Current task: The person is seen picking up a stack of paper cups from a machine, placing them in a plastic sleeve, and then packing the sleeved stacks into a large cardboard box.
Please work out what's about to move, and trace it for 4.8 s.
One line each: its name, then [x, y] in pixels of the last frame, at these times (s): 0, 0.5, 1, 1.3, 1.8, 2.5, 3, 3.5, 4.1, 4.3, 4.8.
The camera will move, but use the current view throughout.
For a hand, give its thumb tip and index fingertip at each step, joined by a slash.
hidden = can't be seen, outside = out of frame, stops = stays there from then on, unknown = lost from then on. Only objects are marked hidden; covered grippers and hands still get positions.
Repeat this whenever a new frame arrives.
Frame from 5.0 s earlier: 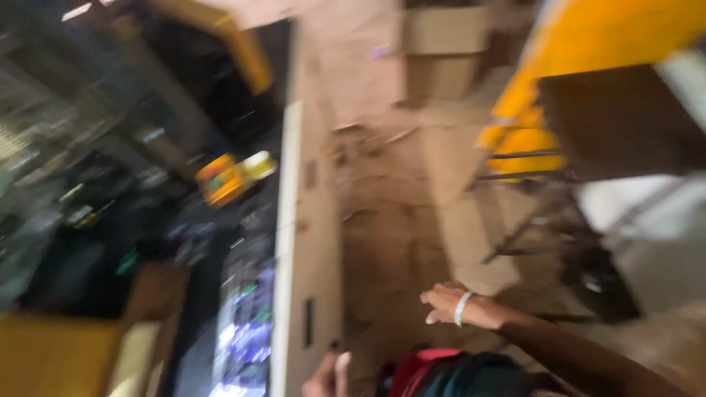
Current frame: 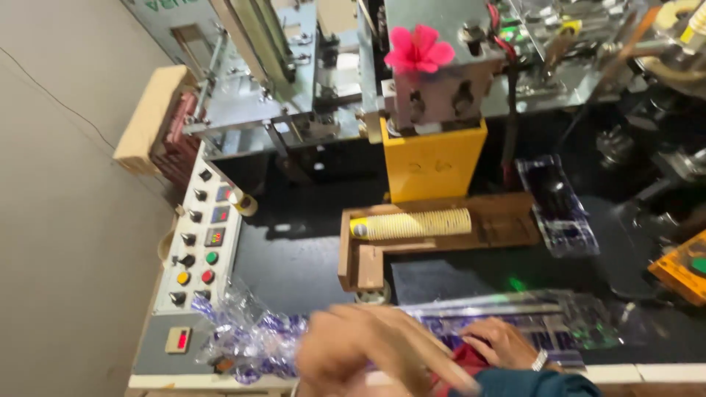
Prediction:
crumpled purple-printed plastic sleeves: [252, 340] [252, 340] [252, 340] [252, 340] [304, 290] [273, 319] [288, 320] [292, 296] [308, 306] [268, 298] [257, 280]
clear plastic sleeve: hidden hidden hidden hidden hidden hidden [319, 310] [326, 320] [338, 332] [409, 267] [450, 224]
flat stack of purple-printed sleeves: [485, 329] [452, 345] [458, 329] [456, 336] stops
left hand: [389, 388]/[395, 381] [357, 345]/[369, 334] [389, 320]/[386, 318] [288, 300]/[253, 297] [304, 328]/[295, 288] [295, 344]/[299, 321] [280, 329]/[275, 302] [318, 336]/[309, 314] [282, 321]/[286, 309] [253, 326]/[254, 304] [419, 343]/[421, 301]
right hand: [469, 342]/[463, 333] [490, 314]/[489, 308] [505, 225]/[517, 207] [461, 241]/[473, 226] [395, 288]/[389, 247] [314, 317]/[307, 302] [345, 294]/[348, 293] [342, 340]/[353, 326] [370, 335]/[377, 338] [452, 293]/[443, 297] [453, 287]/[432, 252]

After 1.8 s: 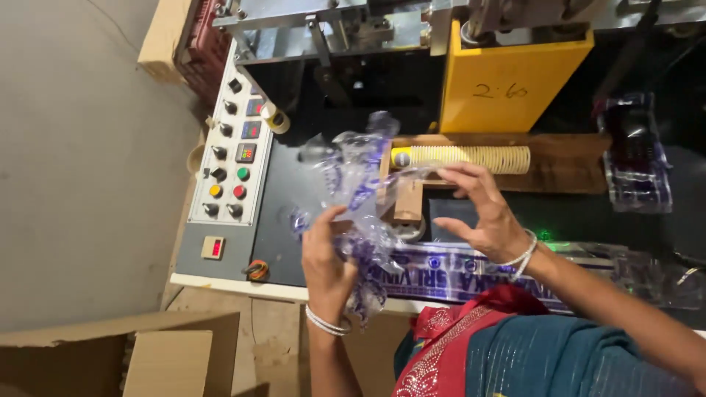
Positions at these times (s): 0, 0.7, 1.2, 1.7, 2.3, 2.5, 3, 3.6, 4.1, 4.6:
crumpled purple-printed plastic sleeves: [351, 210] [309, 236] [320, 240] [325, 216] [337, 229] [296, 217] [286, 198] stops
clear plastic sleeve: hidden hidden [353, 234] [356, 244] [368, 257] [456, 201] [521, 158] [531, 188] [560, 177] [529, 172]
left hand: [339, 249]/[336, 207] [327, 263]/[333, 241] [308, 248]/[305, 221] [345, 259]/[339, 237] [310, 241]/[314, 229] [280, 241]/[282, 221] [459, 277]/[468, 237] [404, 186]/[404, 192] [426, 198]/[430, 175] [387, 180]/[392, 188]
right hand: [440, 221]/[441, 176] [347, 240]/[341, 224] [382, 221]/[384, 221] [371, 266]/[383, 254] [400, 264]/[408, 268] [501, 234]/[487, 236] [514, 226]/[491, 187] [637, 169]/[636, 172] [682, 164]/[668, 154] [675, 162]/[687, 167]

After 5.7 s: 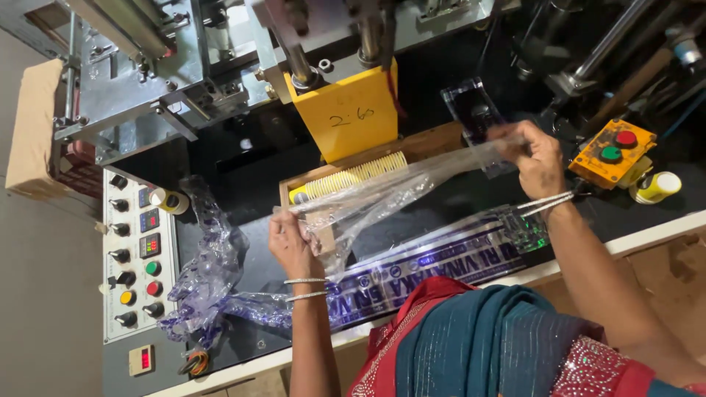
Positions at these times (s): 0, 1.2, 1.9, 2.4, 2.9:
clear plastic sleeve: [397, 185] [392, 230] [428, 263] [424, 273] [430, 263]
stack of yellow paper cups: hidden hidden hidden outside [536, 15]
left hand: [284, 211]/[295, 215] [329, 236]/[330, 241] [338, 248]/[339, 251] [331, 273]/[330, 273] [340, 247]/[341, 244]
right hand: [500, 146]/[506, 145] [434, 215]/[436, 212] outside unknown

